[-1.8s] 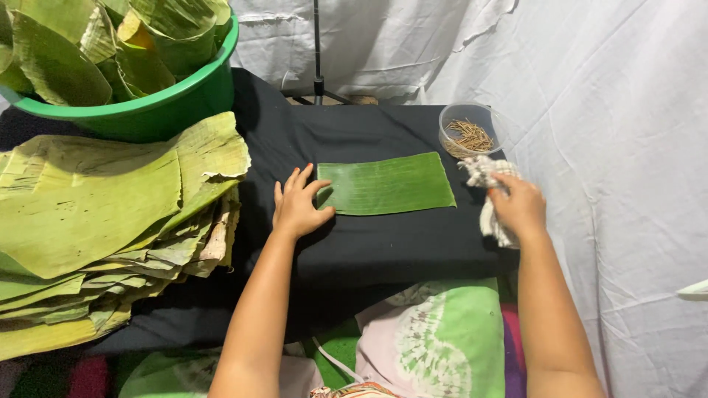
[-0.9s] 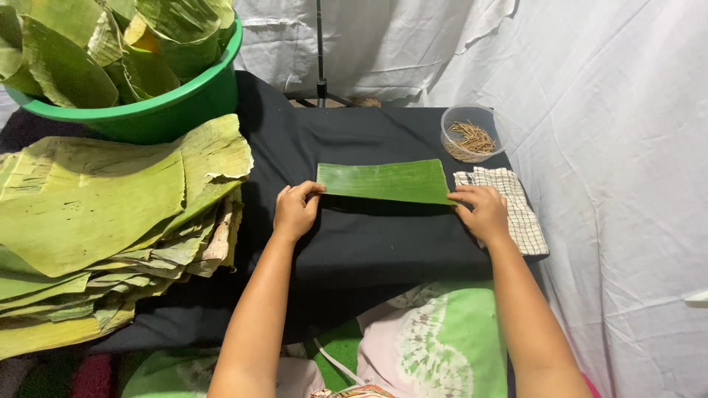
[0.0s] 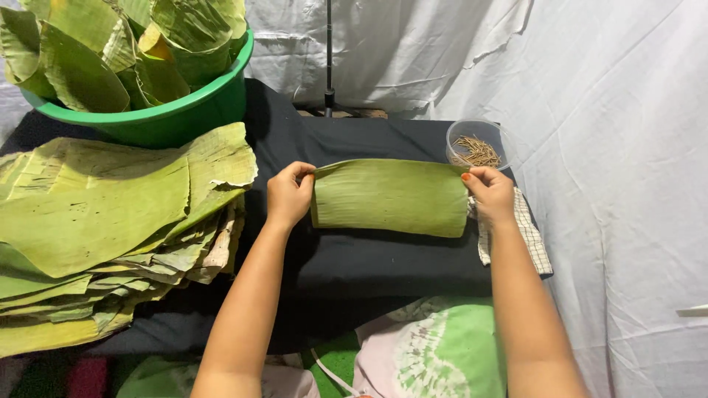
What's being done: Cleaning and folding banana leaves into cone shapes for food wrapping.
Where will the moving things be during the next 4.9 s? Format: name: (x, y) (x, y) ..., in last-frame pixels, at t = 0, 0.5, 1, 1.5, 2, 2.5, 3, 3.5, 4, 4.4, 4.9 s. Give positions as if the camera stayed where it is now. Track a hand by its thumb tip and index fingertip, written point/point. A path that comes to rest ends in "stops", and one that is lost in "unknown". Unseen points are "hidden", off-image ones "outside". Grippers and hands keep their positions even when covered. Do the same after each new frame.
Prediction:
glossy green banana leaf piece: (389, 197) (379, 200) (381, 198) (382, 207) (386, 206) (379, 203) (371, 209) (372, 211) (379, 196) (389, 173) (398, 175)
left hand: (311, 173)/(313, 168) (311, 184)/(313, 180) (317, 186)/(314, 179) (352, 181)/(346, 162) (368, 182)/(370, 178) (360, 180)/(366, 177) (344, 187)/(340, 172) (339, 233)/(313, 215) (337, 182)/(344, 181) (335, 153)/(357, 152) (385, 207)/(386, 169)
right hand: (464, 176)/(465, 173) (439, 192)/(442, 178) (441, 190)/(444, 172) (443, 188)/(449, 165) (450, 179)/(455, 163) (467, 163)/(451, 157) (432, 170)/(414, 177) (410, 199)/(405, 192) (411, 204)/(404, 194) (401, 217)/(404, 202) (405, 201)/(411, 201)

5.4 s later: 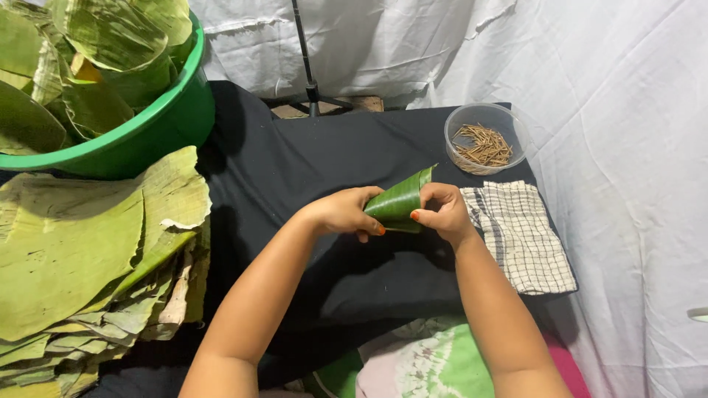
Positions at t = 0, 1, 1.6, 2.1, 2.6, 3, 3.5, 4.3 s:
glossy green banana leaf piece: (399, 203) (396, 188) (405, 182) (403, 205) (402, 203) (405, 206) (421, 192) (462, 159)
left hand: (381, 232)/(391, 202) (385, 227)/(392, 224) (401, 219)/(405, 192) (407, 197)/(401, 196) (410, 208)/(406, 199) (409, 208)/(405, 199) (420, 191)/(419, 189) (460, 159)/(457, 159)
right hand: (414, 216)/(421, 213) (412, 211)/(412, 199) (421, 196)/(418, 194) (412, 206)/(418, 204) (410, 202)/(418, 197) (410, 199)/(420, 195) (440, 172)/(441, 162) (491, 134)/(486, 133)

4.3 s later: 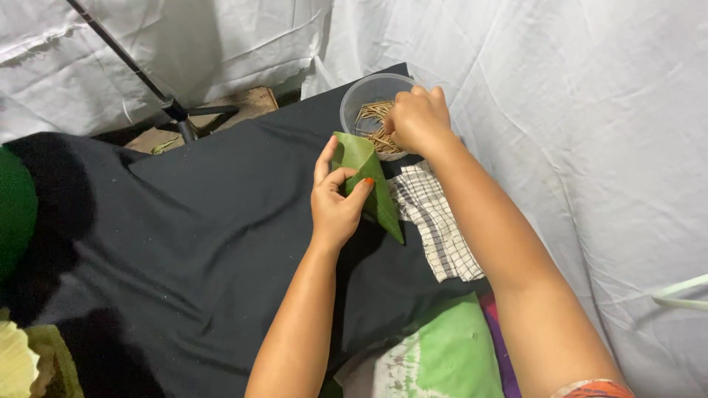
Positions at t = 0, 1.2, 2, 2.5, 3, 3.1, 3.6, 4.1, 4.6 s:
glossy green banana leaf piece: (368, 180) (349, 177) stops
left hand: (366, 181)/(364, 180) (348, 176)/(345, 171) (343, 175)/(342, 172) (342, 178)/(343, 175) (343, 178)/(345, 172) (344, 179)/(346, 172) (345, 180)/(347, 173) (345, 178)/(346, 173) (347, 184)/(345, 177)
right hand: (397, 133)/(392, 133) (366, 156)/(372, 155) (365, 153)/(372, 150) (373, 145)/(378, 143) (372, 148)/(378, 145) (372, 147)/(379, 146) (372, 148)/(381, 146) (366, 155)/(375, 152) (363, 168)/(374, 162)

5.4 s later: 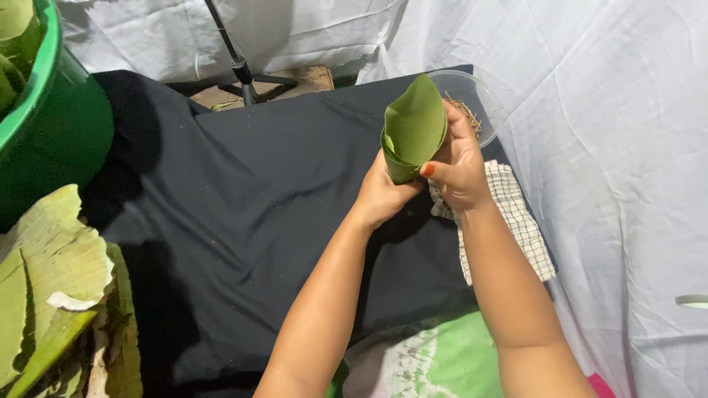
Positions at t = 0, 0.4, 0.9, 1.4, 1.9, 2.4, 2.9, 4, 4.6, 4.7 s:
glossy green banana leaf piece: (413, 132) (412, 143) (328, 169) outside outside outside outside outside stops
left hand: (422, 182)/(414, 137) (421, 196)/(419, 162) (349, 192)/(348, 154) outside/(23, 111) outside outside outside outside outside outside
right hand: (423, 167)/(432, 100) (453, 123)/(427, 103) (395, 105)/(347, 100) (20, 7)/outside outside outside outside/(12, 118) outside (5, 263)/outside (40, 285)/(24, 267)

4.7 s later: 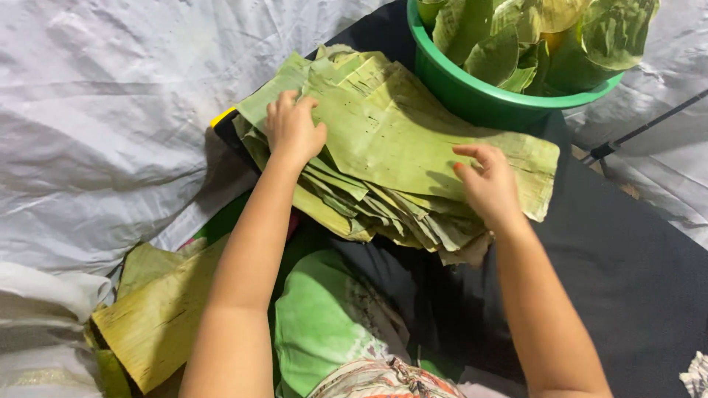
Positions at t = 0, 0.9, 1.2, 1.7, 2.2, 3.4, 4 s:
white checkered cloth: (697, 376) (697, 376) (697, 376) (697, 376) (697, 376) (649, 317) (639, 330)
pale speckled banana leaf piece: (385, 144) (373, 135) (437, 128) (614, 228) (660, 325) (662, 332) (662, 332)
left hand: (320, 125)/(315, 103) (288, 135)/(282, 115) (324, 131)/(320, 104) (478, 196)/(484, 164) (531, 285)/(543, 257) (536, 286)/(546, 272) (534, 285)/(545, 277)
right hand: (457, 166)/(458, 149) (453, 165)/(455, 143) (525, 184)/(534, 156) (672, 306)/(687, 281) (703, 397)/outside (679, 354)/(699, 358) (621, 319)/(639, 299)

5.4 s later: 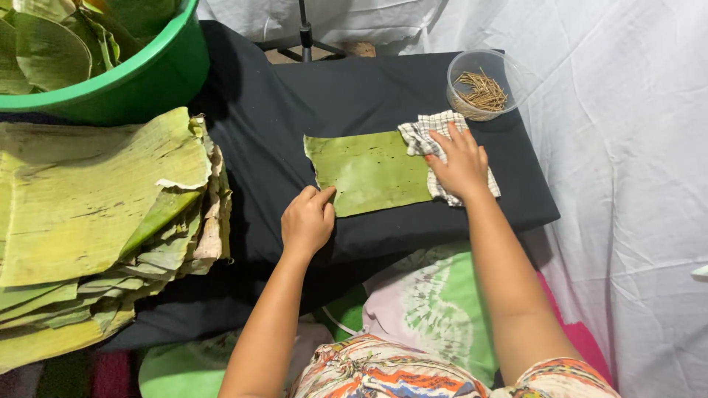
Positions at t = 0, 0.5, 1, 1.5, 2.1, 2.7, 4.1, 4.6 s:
white checkered cloth: (448, 157) (447, 150) (395, 166) (457, 155) (385, 179) (437, 161) (403, 178) (401, 172)
left hand: (327, 203)/(333, 190) (329, 204)/(334, 190) (327, 202)/(333, 190) (328, 202)/(334, 190) (328, 203)/(333, 191) (326, 201)/(331, 191) (325, 203)/(326, 181) (444, 185)/(429, 148)
right hand: (428, 159)/(432, 132) (443, 149)/(447, 124) (370, 175)/(375, 142) (444, 147)/(449, 131) (366, 181)/(368, 151) (412, 161)/(417, 136) (469, 174)/(481, 152) (471, 171)/(471, 161)

